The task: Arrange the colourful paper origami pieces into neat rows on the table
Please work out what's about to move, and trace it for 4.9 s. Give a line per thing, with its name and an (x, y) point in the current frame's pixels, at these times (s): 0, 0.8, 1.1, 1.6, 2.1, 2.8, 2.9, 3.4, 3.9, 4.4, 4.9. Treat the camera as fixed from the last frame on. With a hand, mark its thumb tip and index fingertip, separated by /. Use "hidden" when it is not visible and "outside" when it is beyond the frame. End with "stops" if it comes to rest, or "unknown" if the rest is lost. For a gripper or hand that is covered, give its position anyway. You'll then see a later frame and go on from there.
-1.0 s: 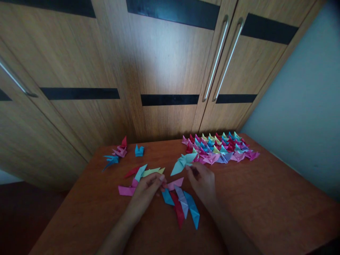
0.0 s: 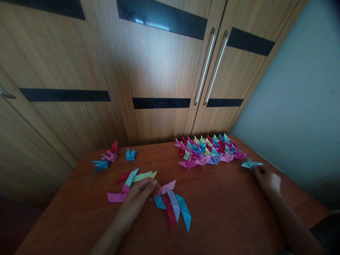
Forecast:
blue origami crane: (100, 166) (100, 166) (100, 166) (100, 166) (100, 166) (100, 166) (100, 166) (99, 167) (123, 158) (166, 189) (163, 187)
left hand: (157, 181)/(160, 190) (157, 182)/(160, 191) (156, 182)/(159, 190) (139, 174)/(141, 178) (123, 172)/(123, 174) (94, 173)/(94, 173) (85, 173)/(84, 173) (95, 176)/(94, 174) (107, 171)/(107, 168) (152, 189)/(159, 190) (157, 191)/(161, 186)
right hand: (253, 168)/(255, 168) (251, 165)/(254, 164) (249, 166)/(250, 165) (182, 170)/(181, 172) (178, 176)/(177, 179) (178, 177)/(177, 179) (178, 177)/(177, 179) (177, 177)/(176, 180) (174, 180)/(173, 182) (175, 179)/(171, 184) (170, 188)/(169, 179)

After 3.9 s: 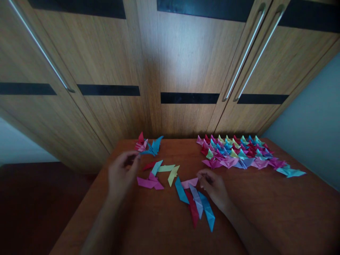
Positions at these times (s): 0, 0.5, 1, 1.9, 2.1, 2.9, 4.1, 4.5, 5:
blue origami crane: (154, 148) (193, 183) (189, 180) (191, 185) (194, 190) (193, 188) (193, 182) stops
left hand: (140, 157)/(140, 155) (179, 181)/(186, 183) (182, 183)/(186, 179) (187, 188)/(189, 192) (188, 190)/(189, 194) (186, 188)/(183, 195) (192, 188)/(191, 191) (192, 190)/(192, 193) (184, 182)/(185, 195)
right hand: (199, 175)/(197, 177) (201, 175)/(196, 180) (195, 183)/(193, 173) (195, 186)/(191, 187) (202, 189)/(194, 188) (204, 184)/(207, 194) (203, 180)/(206, 190) (198, 191)/(196, 197) (206, 177)/(206, 193)

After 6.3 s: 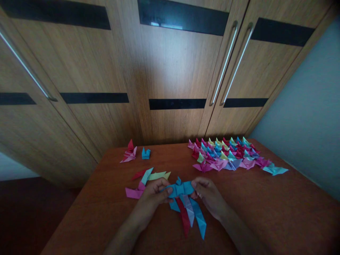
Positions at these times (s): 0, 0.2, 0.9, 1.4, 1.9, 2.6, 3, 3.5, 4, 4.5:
blue origami crane: (180, 189) (179, 189) (179, 188) (182, 192) (182, 197) (182, 195) (181, 188) (182, 188) (183, 185) (183, 184)
left hand: (173, 188)/(171, 192) (171, 188)/(169, 191) (169, 185)/(167, 193) (179, 194)/(177, 199) (178, 193)/(177, 197) (176, 189)/(178, 192) (177, 191)/(176, 183) (174, 186)/(176, 186) stops
right hand: (192, 183)/(192, 192) (192, 184)/(191, 193) (193, 183)/(193, 189) (189, 188)/(188, 188) (188, 193)/(189, 195) (188, 191)/(188, 192) (189, 189)/(189, 185) (191, 185)/(189, 183) (195, 178)/(194, 180) (199, 172)/(197, 171)

